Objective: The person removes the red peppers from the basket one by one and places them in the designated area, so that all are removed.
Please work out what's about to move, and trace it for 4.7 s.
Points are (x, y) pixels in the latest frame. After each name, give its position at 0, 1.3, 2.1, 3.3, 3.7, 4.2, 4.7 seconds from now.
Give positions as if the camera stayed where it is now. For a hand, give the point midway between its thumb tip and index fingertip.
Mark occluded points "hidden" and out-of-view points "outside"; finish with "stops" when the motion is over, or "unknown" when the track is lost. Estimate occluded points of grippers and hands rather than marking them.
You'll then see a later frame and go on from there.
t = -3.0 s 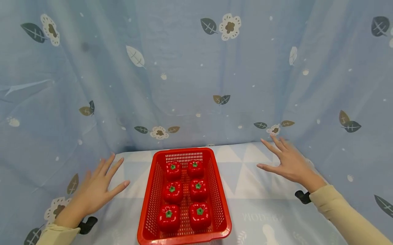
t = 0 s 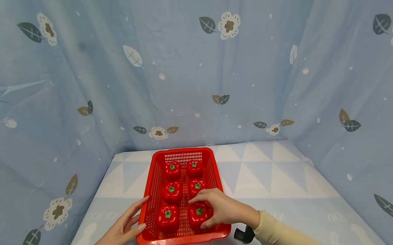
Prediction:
red bell pepper: (199, 215) (198, 215) (201, 193) (224, 151) (229, 149) (230, 152) (231, 156)
right hand: (191, 216) (191, 216) (199, 192) (222, 148) (227, 145) (228, 147) (229, 151)

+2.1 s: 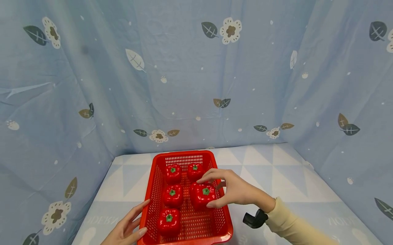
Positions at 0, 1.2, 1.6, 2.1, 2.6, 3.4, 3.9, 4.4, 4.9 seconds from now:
red bell pepper: (203, 195) (226, 154) (230, 152) (231, 154) (232, 159) stops
right hand: (200, 194) (223, 151) (228, 148) (228, 150) (229, 154) stops

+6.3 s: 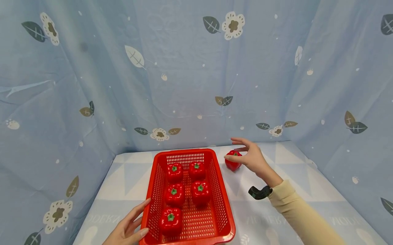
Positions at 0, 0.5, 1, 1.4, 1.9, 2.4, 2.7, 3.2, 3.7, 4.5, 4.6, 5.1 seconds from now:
red bell pepper: (201, 193) (201, 193) (201, 193) (201, 193) (201, 193) (201, 193) (200, 193) (200, 193) (199, 193) (200, 185) (200, 183) (205, 177)
right hand: (227, 148) (213, 157) (200, 172) (195, 179) (191, 186) (190, 190) (191, 191) (192, 192) (190, 192) (191, 184) (192, 182) (197, 176)

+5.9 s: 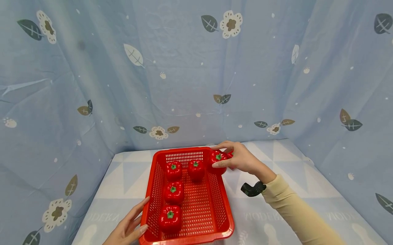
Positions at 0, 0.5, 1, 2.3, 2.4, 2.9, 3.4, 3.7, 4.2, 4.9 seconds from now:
red bell pepper: (217, 161) (231, 150) (244, 149) (252, 162) stops
right hand: (212, 158) (225, 147) (240, 144) (247, 157) (247, 157) (246, 157) (246, 156) (247, 156) (248, 155) (243, 146)

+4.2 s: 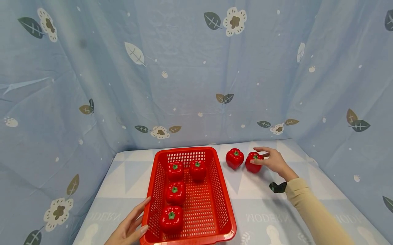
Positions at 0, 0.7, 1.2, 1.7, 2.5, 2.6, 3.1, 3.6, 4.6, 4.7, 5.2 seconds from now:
right hand: (251, 156) (246, 146) (231, 144) (214, 148) (194, 155) (193, 156) (189, 161) (188, 164) (190, 168) stops

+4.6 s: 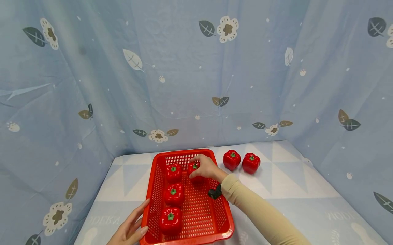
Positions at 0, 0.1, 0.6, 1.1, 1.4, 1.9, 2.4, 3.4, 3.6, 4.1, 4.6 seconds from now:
red bell pepper: (196, 171) (196, 172) (196, 172) (196, 172) (196, 170) (195, 163) (206, 152) (232, 152) (237, 153) (254, 155) (265, 160)
right hand: (188, 169) (187, 169) (188, 170) (188, 169) (187, 167) (187, 160) (197, 150) (224, 149) (229, 149) (247, 151) (258, 155)

